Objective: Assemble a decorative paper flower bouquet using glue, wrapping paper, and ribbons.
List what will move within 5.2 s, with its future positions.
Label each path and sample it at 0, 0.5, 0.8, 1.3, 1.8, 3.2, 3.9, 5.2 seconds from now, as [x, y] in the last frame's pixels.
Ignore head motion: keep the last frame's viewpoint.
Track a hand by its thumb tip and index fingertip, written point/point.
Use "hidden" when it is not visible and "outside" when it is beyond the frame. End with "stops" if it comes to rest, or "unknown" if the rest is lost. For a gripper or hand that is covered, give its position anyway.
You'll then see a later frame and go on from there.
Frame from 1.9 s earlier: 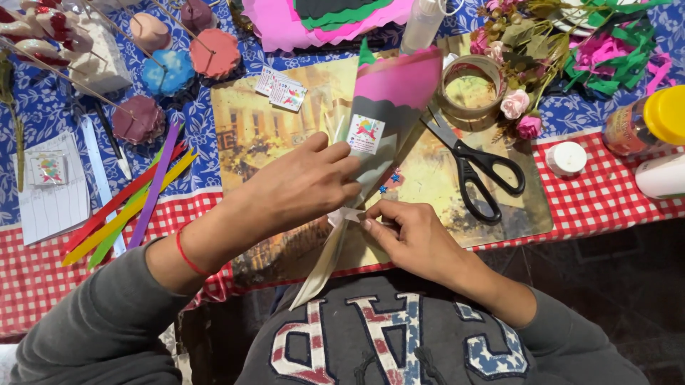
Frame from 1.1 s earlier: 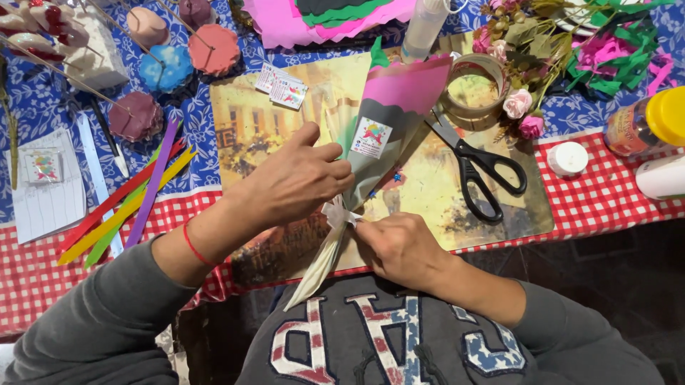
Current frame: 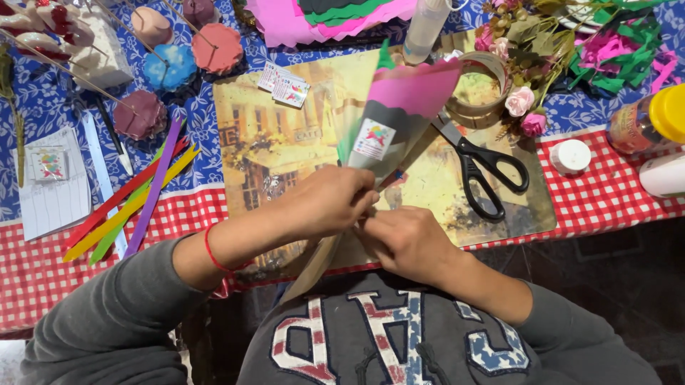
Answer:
white ribbon bow: [360, 209] [377, 202] [361, 198] [362, 210] [358, 214] [352, 206] [348, 203] [354, 200]
left hand: [375, 197]/[366, 197] [374, 203]/[370, 202] [364, 221]/[356, 204] [365, 210]/[347, 206] [360, 222]/[346, 209] [356, 215]/[349, 206] [346, 214]/[346, 200] [346, 198]/[353, 196]
right hand: [365, 237]/[374, 236] [371, 206]/[366, 202] [374, 209]/[368, 201] [372, 223]/[368, 213] [364, 223]/[365, 207] [366, 217]/[365, 203] [364, 213]/[357, 199] [356, 208]/[362, 200]

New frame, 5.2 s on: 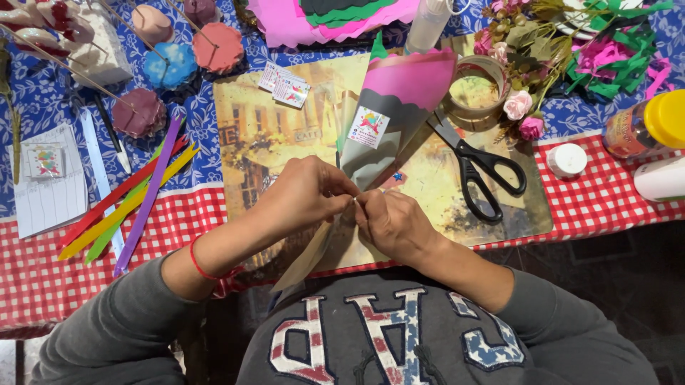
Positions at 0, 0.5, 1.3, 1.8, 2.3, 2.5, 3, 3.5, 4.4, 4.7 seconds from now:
white ribbon bow: [354, 200] [349, 196] [351, 198] [334, 200] [350, 209] [340, 213] [344, 209] stops
left hand: [347, 199]/[354, 196] [348, 200]/[351, 189] [331, 192]/[337, 191] [312, 152]/[313, 150] [331, 271]/[334, 258] [322, 285]/[327, 271] [319, 188]/[308, 189] [360, 145]/[356, 147] [358, 140]/[361, 148] [369, 158]/[363, 153]
right hand: [357, 208]/[363, 200] [355, 207]/[363, 201] [360, 204]/[367, 195] [367, 240]/[365, 231] [364, 235]/[365, 220] [362, 221]/[363, 212] [399, 166]/[399, 175] [385, 150]/[394, 148] [388, 151]/[392, 148] [399, 160]/[388, 143]

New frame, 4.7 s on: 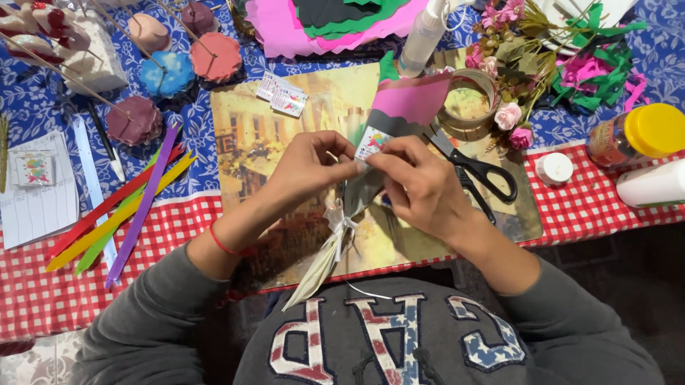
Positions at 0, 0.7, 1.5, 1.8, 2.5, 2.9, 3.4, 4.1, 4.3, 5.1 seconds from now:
paper-wrapped flower bouquet: [364, 166] [360, 168] [363, 166] [366, 164] [353, 152] [318, 144] [312, 155] [332, 155] [334, 154] [328, 152]
white ribbon bow: [339, 219] [339, 219] [339, 219] [339, 219] hidden hidden [296, 196] [324, 189] [327, 188] [316, 184]
black-handled scissors: [458, 161] [458, 161] [458, 161] [458, 161] [458, 161] [458, 161] [458, 161] [458, 161] [458, 161] [442, 156]
left hand: [359, 167]/[353, 162] [352, 173]/[351, 163] [359, 169]/[338, 165] [353, 198]/[333, 185] [341, 191]/[331, 159] [309, 178]/[300, 148] [284, 210]/[265, 193] [325, 207]/[334, 199] [330, 202]/[337, 195] [330, 189]/[330, 196]
right hand: [389, 170]/[378, 153] [387, 170]/[352, 152] [381, 135]/[375, 127] [400, 137]/[407, 145] [369, 134]/[360, 127] [379, 129]/[376, 119] [389, 204]/[387, 186] [360, 239]/[360, 244] [370, 253]/[372, 260] [442, 167]/[450, 144]

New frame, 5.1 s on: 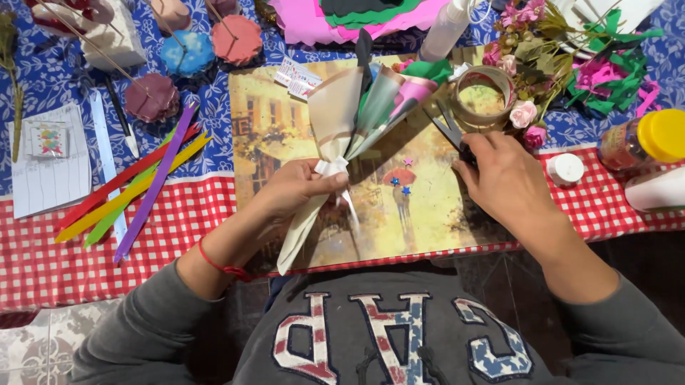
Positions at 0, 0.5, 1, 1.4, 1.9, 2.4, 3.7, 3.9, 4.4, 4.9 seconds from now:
paper-wrapped flower bouquet: [345, 139] [356, 147] [355, 151] [355, 148] [359, 148] [361, 147] [346, 130] stops
white ribbon bow: [332, 170] [344, 179] [347, 188] [347, 188] [354, 187] [355, 183] [335, 167] [338, 172] [338, 166] [338, 166]
black-handled scissors: [464, 150] [480, 161] [464, 212] [456, 220] [459, 222] [495, 213] [383, 174] [387, 205] [448, 172] [414, 169]
left hand: [345, 177]/[344, 184] [336, 154]/[349, 173] [344, 176]/[358, 166] [346, 175]/[356, 173] [349, 197]/[364, 168] [345, 177]/[361, 176] [328, 155]/[339, 160] [334, 159]/[346, 160] [331, 152]/[341, 159] [329, 149]/[337, 155]
right hand: [460, 163]/[469, 140] [472, 170]/[473, 132] [483, 241]/[451, 194] [482, 250]/[437, 184] [473, 245]/[444, 170] [467, 220]/[457, 204] [334, 205]/[367, 159] [335, 245]/[381, 184] [376, 214]/[421, 156] [345, 201]/[409, 141]

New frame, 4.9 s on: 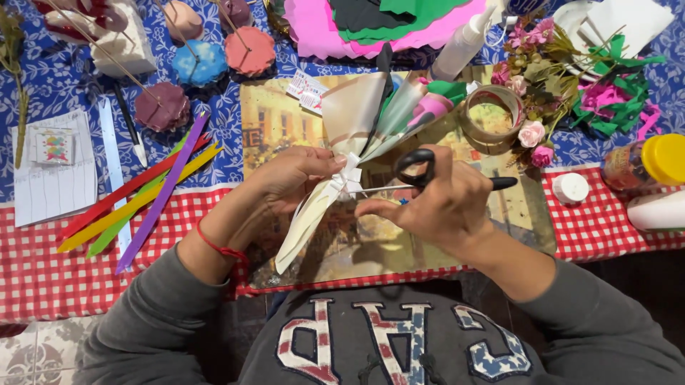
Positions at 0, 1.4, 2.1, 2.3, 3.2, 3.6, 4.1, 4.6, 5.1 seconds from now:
paper-wrapped flower bouquet: [359, 145] [357, 150] [367, 151] [367, 154] [371, 154] [375, 160] [376, 162] stops
white ribbon bow: [348, 178] [342, 184] [347, 203] [352, 196] [360, 197] [362, 207] [370, 200] stops
black-handled scissors: [425, 183] [465, 240] [375, 198] [377, 195] [396, 203] [399, 205] [402, 225] [448, 295] [437, 204]
left hand: [340, 162]/[347, 167] [329, 184]/[326, 188] [333, 233]/[331, 230] [333, 239]/[331, 234] [339, 145]/[337, 177] [367, 199]/[361, 200] [363, 194]/[366, 193] [370, 189]/[373, 195] [342, 200]/[340, 195]
right hand: [358, 211]/[420, 156] [400, 280]/[453, 216] [334, 211]/[373, 176] [334, 205]/[375, 173] [355, 214]/[394, 171] [357, 216]/[399, 177] [358, 242]/[402, 195] [393, 327]/[425, 265] [391, 216]/[433, 174]

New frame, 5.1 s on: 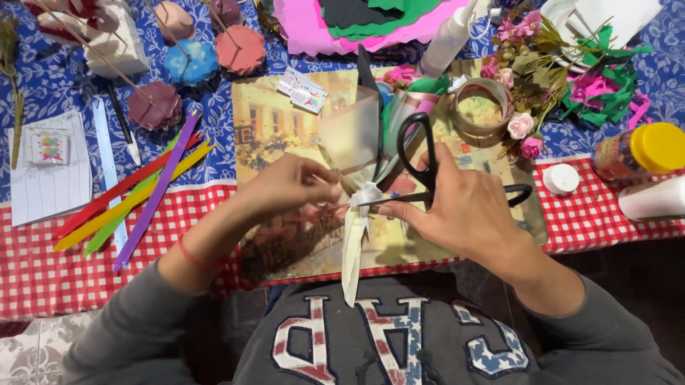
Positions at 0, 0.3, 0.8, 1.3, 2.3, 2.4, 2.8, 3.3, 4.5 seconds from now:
paper-wrapped flower bouquet: [365, 158] [365, 158] [370, 156] [372, 155] [366, 159] [363, 159] [360, 156] [358, 154] [349, 154]
white ribbon bow: [365, 196] [365, 193] [373, 193] [373, 195] [367, 194] [363, 195] [358, 191] [354, 206] [345, 191]
black-handled scissors: [430, 196] [414, 193] [408, 196] [412, 207] [510, 184] [513, 187] [500, 188] stops
left hand: [336, 194]/[334, 189] [338, 216]/[335, 197] [338, 169]/[337, 194] [374, 163]/[373, 168] [350, 165]/[352, 185] [344, 196]/[344, 198] [340, 204]/[337, 192] [337, 208]/[333, 196] [363, 276]/[351, 261]
right hand: [385, 209]/[426, 165] [371, 213]/[408, 166] [362, 210]/[405, 168] [365, 220]/[410, 175] [466, 181]/[517, 155] [470, 180]/[522, 154] [426, 193]/[436, 169] [358, 199]/[345, 185] [340, 178]/[350, 168]

